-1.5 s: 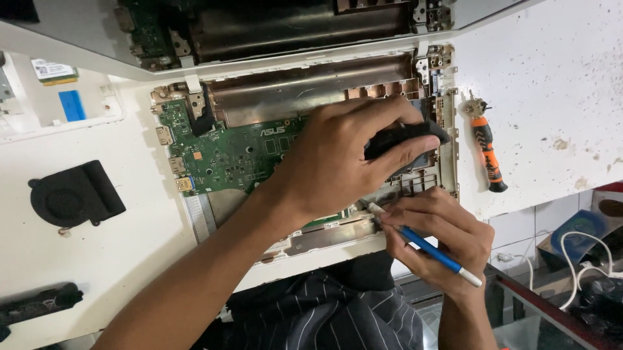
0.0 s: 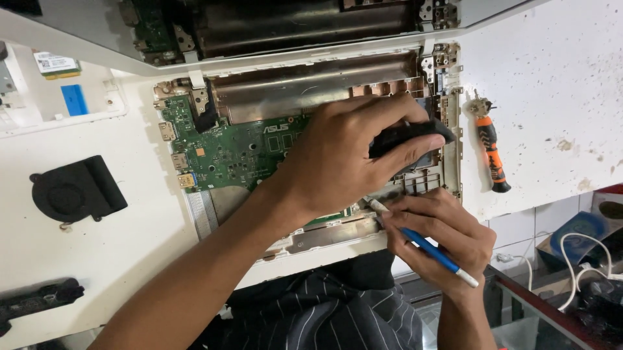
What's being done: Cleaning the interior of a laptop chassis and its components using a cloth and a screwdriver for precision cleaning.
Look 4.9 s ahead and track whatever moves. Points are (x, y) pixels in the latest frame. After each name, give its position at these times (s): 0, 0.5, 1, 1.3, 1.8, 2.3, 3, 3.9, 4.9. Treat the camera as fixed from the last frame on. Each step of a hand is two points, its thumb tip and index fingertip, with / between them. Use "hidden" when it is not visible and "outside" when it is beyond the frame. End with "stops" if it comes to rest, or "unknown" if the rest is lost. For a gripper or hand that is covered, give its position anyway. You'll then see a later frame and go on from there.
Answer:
black cleaning cloth: (407, 138) (406, 138) (407, 137) (408, 137) (408, 137) (411, 134) (401, 133) (417, 143) (415, 166)
blue-handled precision knife: (422, 243) (422, 243) (422, 243) (424, 245) (423, 245) (443, 255) (613, 153) (591, 144) (572, 159)
left hand: (433, 146)/(424, 127) (433, 146)/(423, 126) (433, 146)/(424, 126) (434, 146)/(424, 125) (434, 146)/(423, 128) (427, 132)/(437, 110) (426, 133)/(436, 109) (424, 154)/(430, 128) (431, 180)/(442, 170)
right hand: (379, 226)/(386, 221) (380, 226)/(386, 222) (380, 226)/(388, 222) (380, 228)/(387, 223) (380, 228)/(386, 221) (406, 235)/(413, 230) (592, 136)/(579, 163) (580, 130)/(591, 142) (555, 200)/(553, 173)

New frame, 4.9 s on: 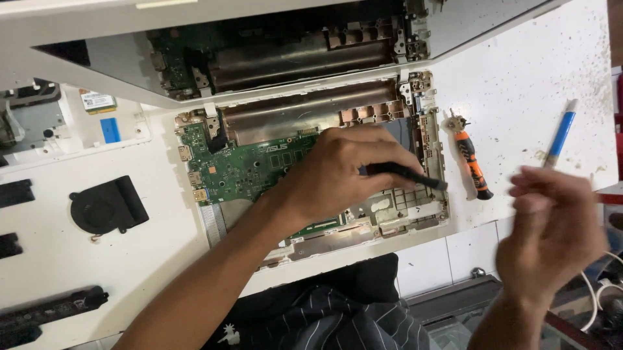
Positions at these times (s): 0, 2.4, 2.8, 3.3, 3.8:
black cleaning cloth: (399, 172) (404, 273) (345, 267) (304, 301) (247, 276)
right hand: (526, 198)/(525, 176) (391, 266)/(393, 260) (345, 267)/(331, 259) (319, 286)/(305, 280) (271, 272)/(257, 265)

